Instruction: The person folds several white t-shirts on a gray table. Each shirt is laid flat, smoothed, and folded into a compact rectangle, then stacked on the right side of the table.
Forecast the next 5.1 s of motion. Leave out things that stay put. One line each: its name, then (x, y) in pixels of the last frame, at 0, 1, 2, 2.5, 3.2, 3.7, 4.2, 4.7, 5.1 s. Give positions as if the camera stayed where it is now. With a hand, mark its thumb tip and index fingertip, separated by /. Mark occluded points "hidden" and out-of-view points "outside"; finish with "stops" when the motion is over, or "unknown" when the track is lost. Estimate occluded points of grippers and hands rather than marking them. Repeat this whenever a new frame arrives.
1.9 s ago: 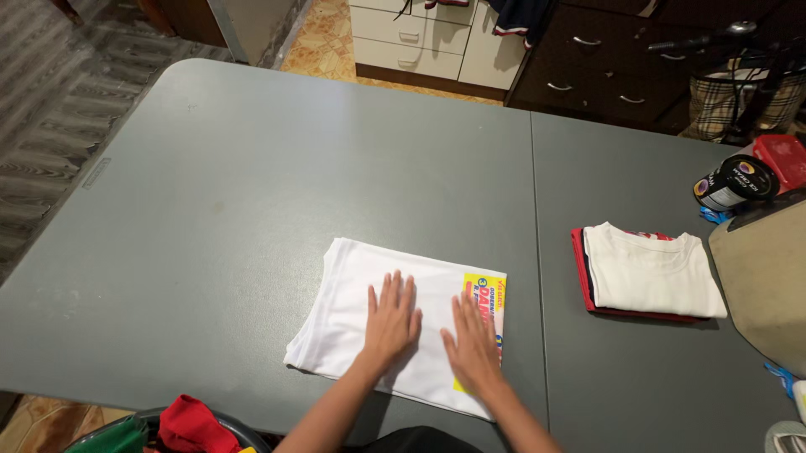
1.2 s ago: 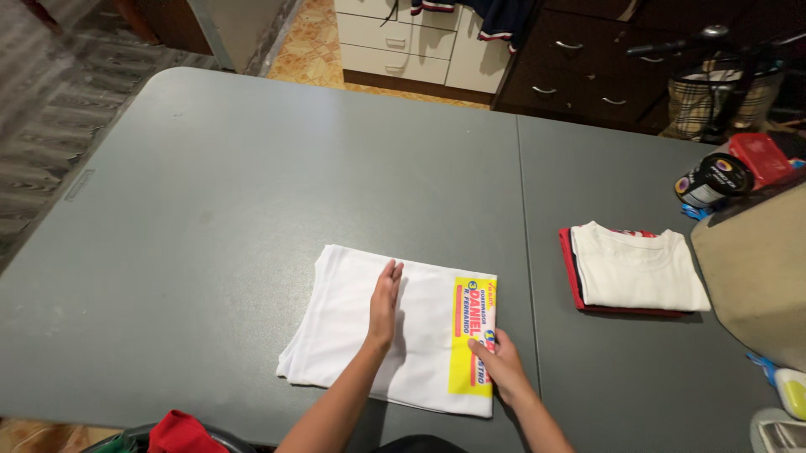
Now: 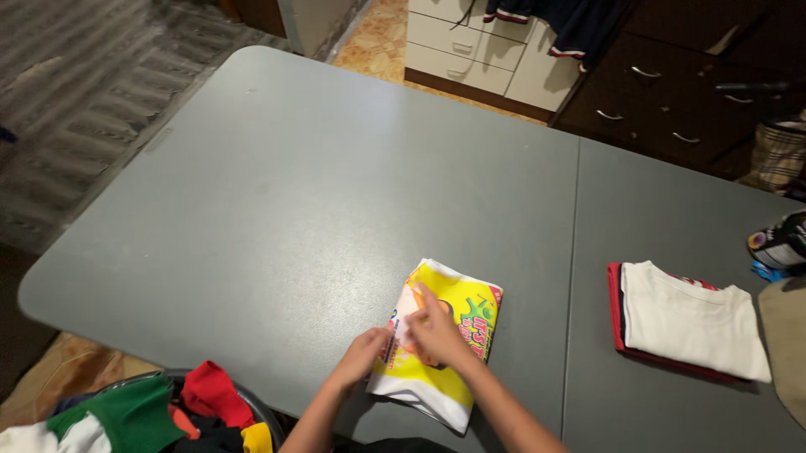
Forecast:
white t-shirt with yellow print: (438, 344) (434, 335) (442, 323) (442, 323) (465, 341) (711, 308) (689, 303) stops
left hand: (391, 327)/(396, 337) (375, 332)/(370, 316) (467, 296)/(465, 265) (409, 314)/(395, 282) (416, 325)/(399, 298) (623, 291)/(639, 259) (642, 306)/(647, 274) (679, 300)/(679, 261) (720, 306)/(708, 264)
right hand: (410, 321)/(419, 287) (464, 279)/(462, 263) (469, 295)/(474, 268) (477, 331)/(503, 308) (530, 355)/(541, 342) (794, 326)/(784, 299) (741, 340)/(739, 323) (761, 322)/(772, 303) (712, 308)/(721, 283)

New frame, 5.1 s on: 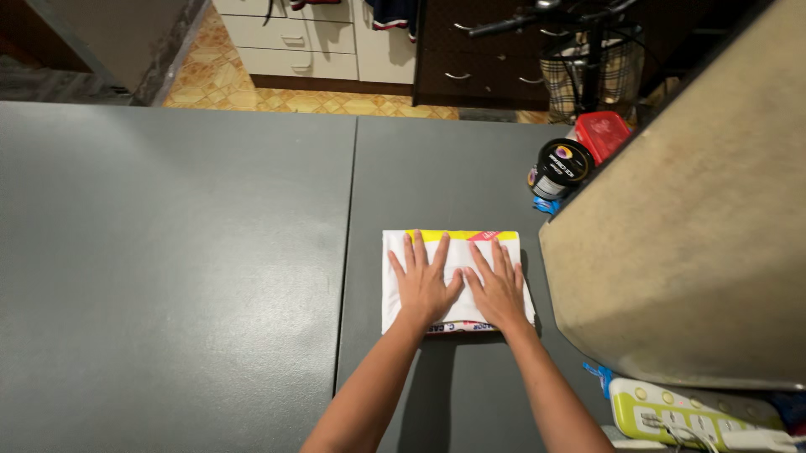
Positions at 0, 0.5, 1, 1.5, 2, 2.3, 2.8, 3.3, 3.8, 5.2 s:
white t-shirt with red logo and black stripes: hidden hidden outside outside outside outside outside (127, 354) (245, 307) (199, 364)
left hand: (461, 274)/(444, 235) (374, 305)/(352, 267) outside/(25, 444) outside outside outside outside outside (246, 427)/(229, 380) (175, 326)/(191, 307)
right hand: (465, 274)/(472, 246) (407, 288)/(415, 255) outside outside outside outside outside (252, 336)/(228, 319) (302, 357)/(300, 349) outside/(196, 395)

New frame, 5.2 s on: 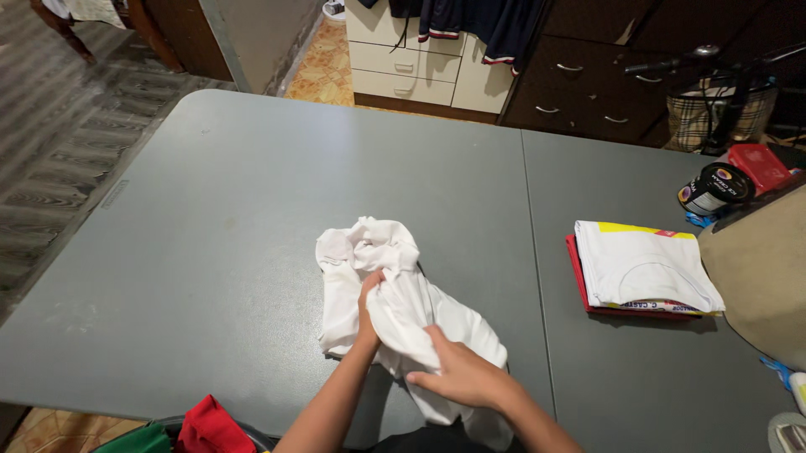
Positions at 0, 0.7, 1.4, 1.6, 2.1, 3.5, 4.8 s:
white t-shirt with red logo and black stripes: (403, 315) (416, 328) (426, 320) (396, 328) (424, 343) (408, 319) (403, 328)
left hand: (384, 280)/(389, 268) (405, 320)/(408, 286) (392, 289)/(389, 268) (339, 254)/(323, 242) (373, 300)/(408, 296) (388, 329)/(383, 332) (337, 320)/(354, 317)
right hand: (416, 378)/(428, 332) (447, 304)/(443, 294) (477, 266)/(464, 267) (441, 341)/(424, 328) (459, 287)/(466, 279) (430, 327)/(427, 345) (470, 276)/(466, 272)

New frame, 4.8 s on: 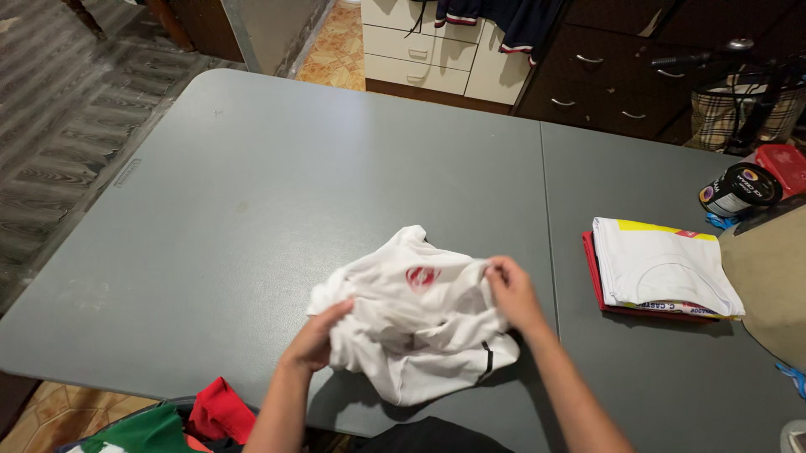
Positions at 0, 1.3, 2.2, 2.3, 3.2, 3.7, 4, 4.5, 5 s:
white t-shirt with red logo and black stripes: (416, 317) (413, 293) (414, 328) (414, 329) (411, 330) (358, 296) (347, 311) (360, 314) (373, 313)
left hand: (351, 306)/(367, 303) (236, 282)/(268, 262) (386, 300)/(400, 302) (404, 320)/(403, 321) (403, 314)/(417, 311) (316, 274)/(335, 258) (357, 291)/(369, 280) (387, 320)/(404, 309) (374, 303)/(395, 297)
right hand: (487, 268)/(482, 264) (581, 223)/(576, 195) (420, 298)/(415, 297) (420, 315)/(421, 321) (414, 313)/(409, 284) (498, 252)/(485, 254) (410, 284)/(407, 267) (479, 261)/(477, 254) (506, 277)/(512, 277)

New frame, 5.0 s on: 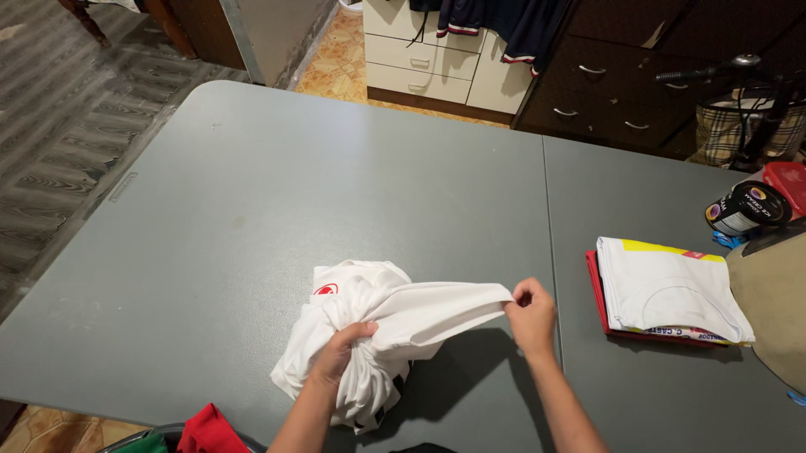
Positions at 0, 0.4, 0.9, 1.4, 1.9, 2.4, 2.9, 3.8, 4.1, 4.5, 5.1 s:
white t-shirt with red logo and black stripes: (371, 337) (361, 336) (402, 317) (382, 301) (387, 280) (403, 276) (400, 288) (390, 292) (403, 284) (408, 281) (407, 276)
left hand: (372, 328)/(395, 320) (414, 330)/(420, 315) (312, 349)/(328, 316) (289, 328)/(317, 317) (314, 305)/(339, 293) (244, 268)/(267, 250) (266, 330)/(280, 325) (194, 342)/(178, 333) (262, 321)/(255, 318) (247, 314)/(233, 315) (295, 252)/(298, 240)
right hand: (508, 298)/(515, 298) (454, 325)/(444, 302) (538, 243)/(524, 233) (417, 332)/(413, 312) (409, 354)/(415, 311) (547, 268)/(533, 261) (552, 314)/(553, 298) (578, 323)/(572, 307) (550, 317)/(552, 307) (567, 323)/(577, 321) (507, 240)/(495, 235)

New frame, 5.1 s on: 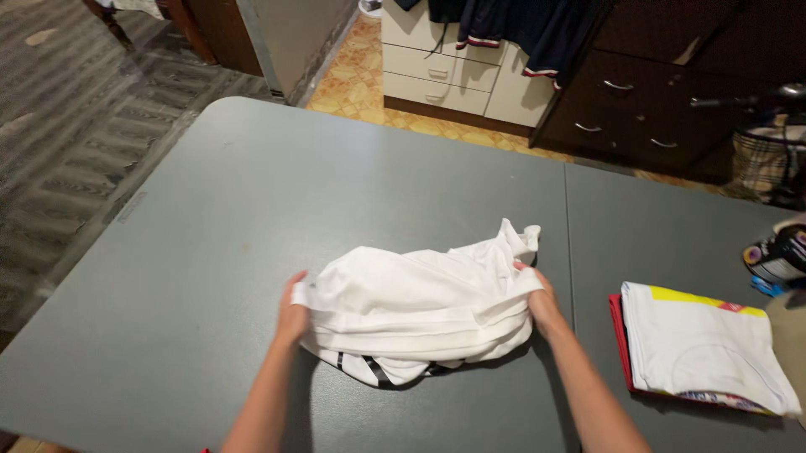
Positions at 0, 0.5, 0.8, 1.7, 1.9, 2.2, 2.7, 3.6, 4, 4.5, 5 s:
white t-shirt with red logo and black stripes: (418, 308) (407, 395) (322, 150) (341, 219) (358, 243) (374, 268) (427, 263) (410, 286) (409, 297) (401, 305) (401, 305)
left hand: (302, 280)/(306, 266) (378, 385)/(400, 371) (185, 169)/(137, 136) (196, 356)/(196, 315) (231, 390)/(242, 356) (338, 439)/(329, 444) (341, 302)/(336, 288) (210, 350)/(199, 355) (221, 328)/(213, 333) (291, 317)/(269, 290) (334, 235)/(320, 210)
right hand: (526, 272)/(513, 265) (447, 382)/(431, 388) (479, 164)/(469, 156) (561, 251)/(549, 239) (539, 274)/(521, 262) (538, 263)/(548, 264) (509, 305)/(533, 278) (524, 388)/(535, 361) (530, 413)/(541, 385) (526, 347)/(537, 324) (530, 275)/(544, 261)

